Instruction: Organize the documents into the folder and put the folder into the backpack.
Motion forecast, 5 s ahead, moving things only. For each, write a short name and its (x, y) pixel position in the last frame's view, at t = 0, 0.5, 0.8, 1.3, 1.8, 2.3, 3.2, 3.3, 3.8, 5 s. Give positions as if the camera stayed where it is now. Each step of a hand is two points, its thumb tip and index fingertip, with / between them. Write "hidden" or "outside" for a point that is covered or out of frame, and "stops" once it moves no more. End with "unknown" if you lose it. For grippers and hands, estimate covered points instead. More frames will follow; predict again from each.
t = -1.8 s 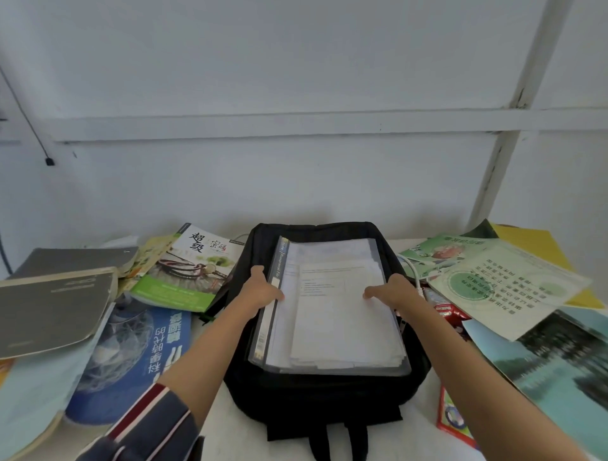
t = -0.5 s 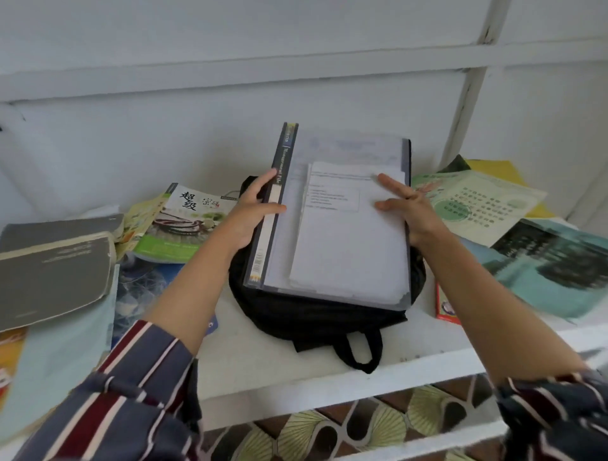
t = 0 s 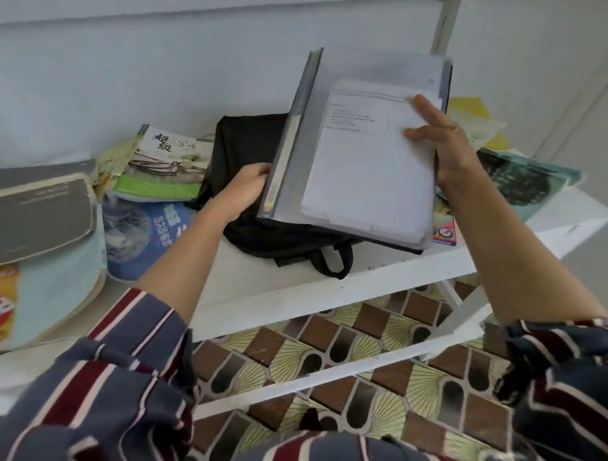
clear plastic folder with documents: (359, 147) (410, 216) (424, 227) (405, 234) (397, 233) (407, 233) (376, 235) (376, 234) (383, 237) (333, 262)
black backpack: (261, 190) (280, 180) (277, 175) (280, 178) (278, 178) (282, 181) (276, 179) (276, 180) (279, 180) (290, 165)
left hand: (278, 173)/(288, 173) (300, 229)/(313, 198) (295, 202)/(303, 178) (264, 166)/(272, 164) (282, 214)/(291, 210) (261, 175)/(282, 165) (272, 199)/(275, 193) (271, 204)/(279, 192) (264, 190)/(277, 195) (270, 178)/(273, 154)
right hand: (405, 137)/(410, 100) (471, 204)/(475, 169) (481, 218)/(484, 182) (456, 221)/(459, 186) (447, 213)/(451, 178) (455, 210)/(459, 174) (412, 220)/(412, 189) (410, 219)/(413, 189) (420, 219)/(421, 187) (363, 225)/(350, 196)

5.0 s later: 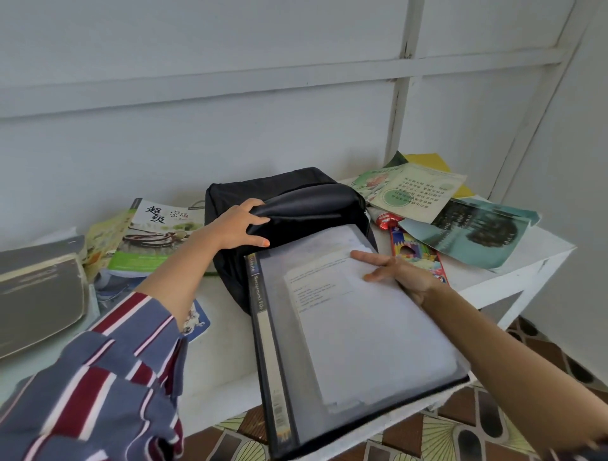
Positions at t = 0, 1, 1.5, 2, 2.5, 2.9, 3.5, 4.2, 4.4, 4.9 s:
clear plastic folder with documents: (340, 321) (306, 285) (299, 267) (299, 267) (297, 260) (292, 255) (290, 246) (287, 243) (287, 252) (296, 263)
black backpack: (285, 228) (290, 237) (289, 240) stops
left hand: (268, 243)/(267, 220) (272, 248)/(270, 220) (270, 250)/(269, 221) (268, 251)/(270, 222) (269, 251)/(270, 222) (270, 251)/(270, 222) (270, 251)/(271, 221) (271, 255)/(271, 224) (272, 267)/(274, 238) (296, 223)/(295, 204)
right hand: (364, 282)/(348, 256) (335, 358)/(293, 311) (317, 329)/(284, 284) (316, 323)/(283, 283) (312, 311)/(289, 279) (304, 301)/(284, 271) (300, 288)/(282, 263) (296, 274)/(278, 255) (295, 276)/(278, 254) (318, 270)/(304, 249)

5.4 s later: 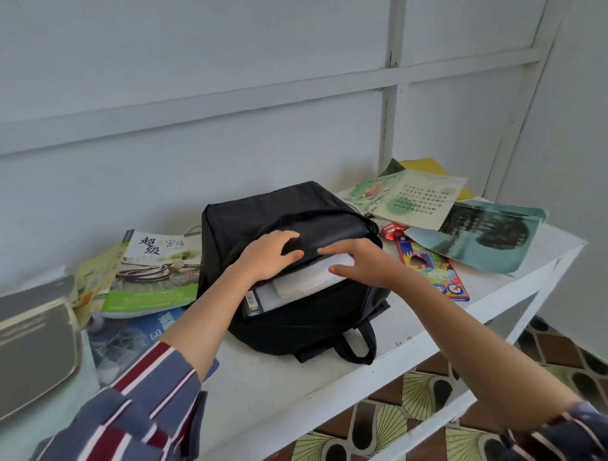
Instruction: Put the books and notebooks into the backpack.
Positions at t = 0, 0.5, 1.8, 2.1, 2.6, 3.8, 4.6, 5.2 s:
pale green book with Chinese text: (413, 197) (419, 193) (421, 147) (405, 166) (385, 279) (324, 250) (312, 237) (304, 229)
left hand: (302, 250)/(298, 233) (387, 195)/(383, 186) (388, 150)/(380, 110) (364, 166)/(355, 150) (304, 258)/(311, 253) (305, 238)/(300, 211) (298, 223)/(293, 195) (295, 203)/(289, 181)
right hand: (329, 267)/(317, 248) (421, 183)/(412, 172) (430, 117)/(436, 110) (425, 134)/(431, 123) (419, 261)/(401, 246) (340, 287)/(319, 266) (323, 266)/(304, 251) (313, 255)/(298, 243)

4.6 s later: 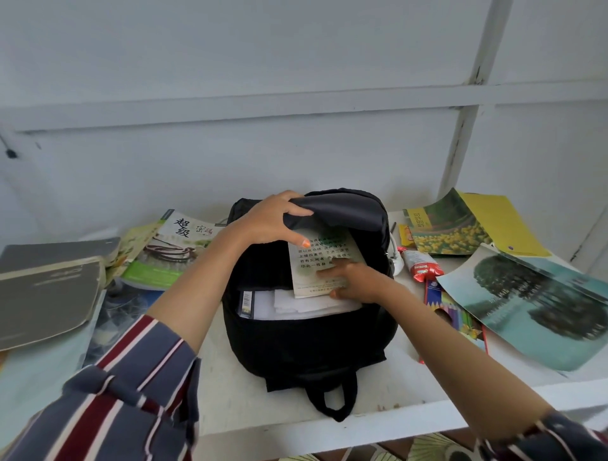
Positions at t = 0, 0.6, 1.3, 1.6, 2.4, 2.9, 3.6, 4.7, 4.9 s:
black backpack: (309, 287) (310, 283) (311, 282) (311, 284) (307, 284) (294, 271) stops
pale green book with Chinese text: (323, 259) (320, 247) (320, 245) (320, 245) (321, 261) hidden hidden hidden hidden
teal book with lake and trees cover: (532, 306) (532, 306) (532, 306) (532, 306) (532, 306) (532, 306) (529, 303) (585, 255) (603, 231)
left hand: (309, 241)/(313, 210) (310, 220)/(312, 194) (309, 223)/(311, 197) (307, 224)/(310, 198) (302, 273)/(314, 256) (376, 255)/(375, 254) (505, 270)/(482, 234) (520, 216)/(516, 184) (530, 193)/(517, 164)
right hand: (330, 292)/(316, 270) (324, 277)/(313, 259) (319, 267)/(309, 257) (319, 264)/(308, 254) (339, 280)/(324, 264) (433, 307)/(416, 280) (597, 322)/(601, 295) outside outside

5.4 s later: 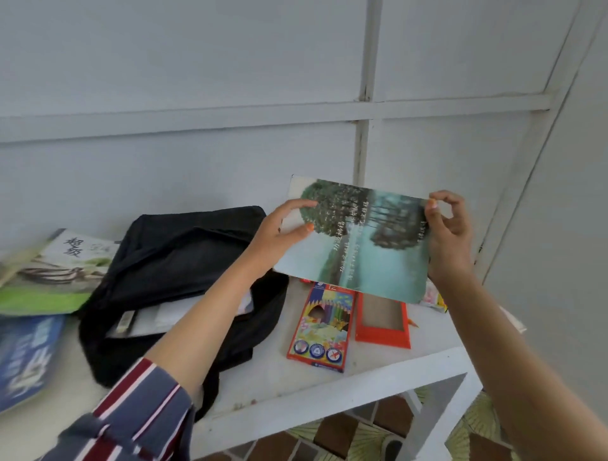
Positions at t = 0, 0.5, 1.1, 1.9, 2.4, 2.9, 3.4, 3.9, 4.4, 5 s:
black backpack: (185, 290) (185, 290) (201, 287) (207, 296) (210, 296) (210, 296) (212, 297) (212, 299) (200, 272) (200, 272)
teal book with lake and trees cover: (354, 238) (229, 305) (249, 334) (215, 275) (212, 276) (213, 266) (210, 260) (207, 261) hidden hidden
left hand: (314, 225)/(320, 208) (190, 283)/(202, 258) (178, 297)/(201, 285) (176, 262)/(187, 229) (174, 259)/(186, 228) (174, 255)/(186, 226) (173, 253)/(184, 224) (171, 255)/(183, 227) (181, 305)/(186, 302) (322, 222)/(329, 205)
right hand: (431, 199)/(432, 199) (263, 306)/(267, 275) (282, 318)/(272, 286) (205, 300)/(236, 272) (209, 310)/(202, 289) (218, 288)/(208, 274) (215, 277)/(206, 265) (214, 275)/(206, 262) (232, 305)/(224, 288) (364, 241)/(380, 231)

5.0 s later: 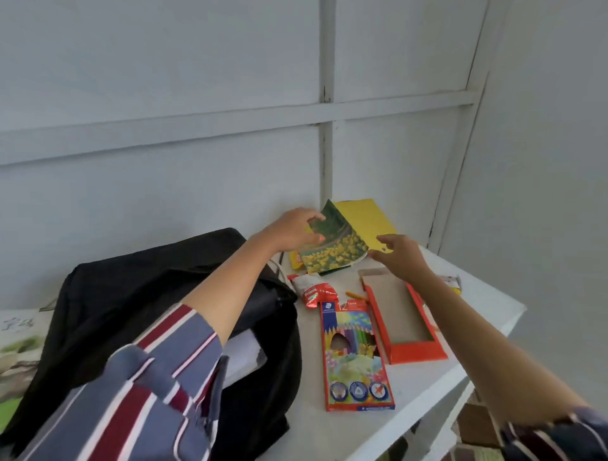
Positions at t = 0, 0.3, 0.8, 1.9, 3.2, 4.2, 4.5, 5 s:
black backpack: (166, 333) (166, 333) (166, 333) (166, 333) (179, 335) (197, 345) (197, 348) (199, 351)
yellow book with tulip cover: (347, 234) (352, 230) (347, 229) (364, 181) (259, 386) (217, 319) (209, 324) (209, 305)
left hand: (323, 238)/(324, 218) (342, 231)/(349, 214) (338, 227)/(334, 194) (326, 173)/(314, 157) (167, 374)/(168, 331) (153, 301)/(162, 276) (151, 305)/(161, 279) (147, 305)/(158, 275)
right hand: (367, 251)/(377, 237) (356, 248)/(365, 242) (369, 220)/(372, 232) (412, 135)/(408, 132) (289, 352)/(268, 327) (211, 342)/(246, 304) (206, 368)/(189, 343) (207, 334)/(193, 317)

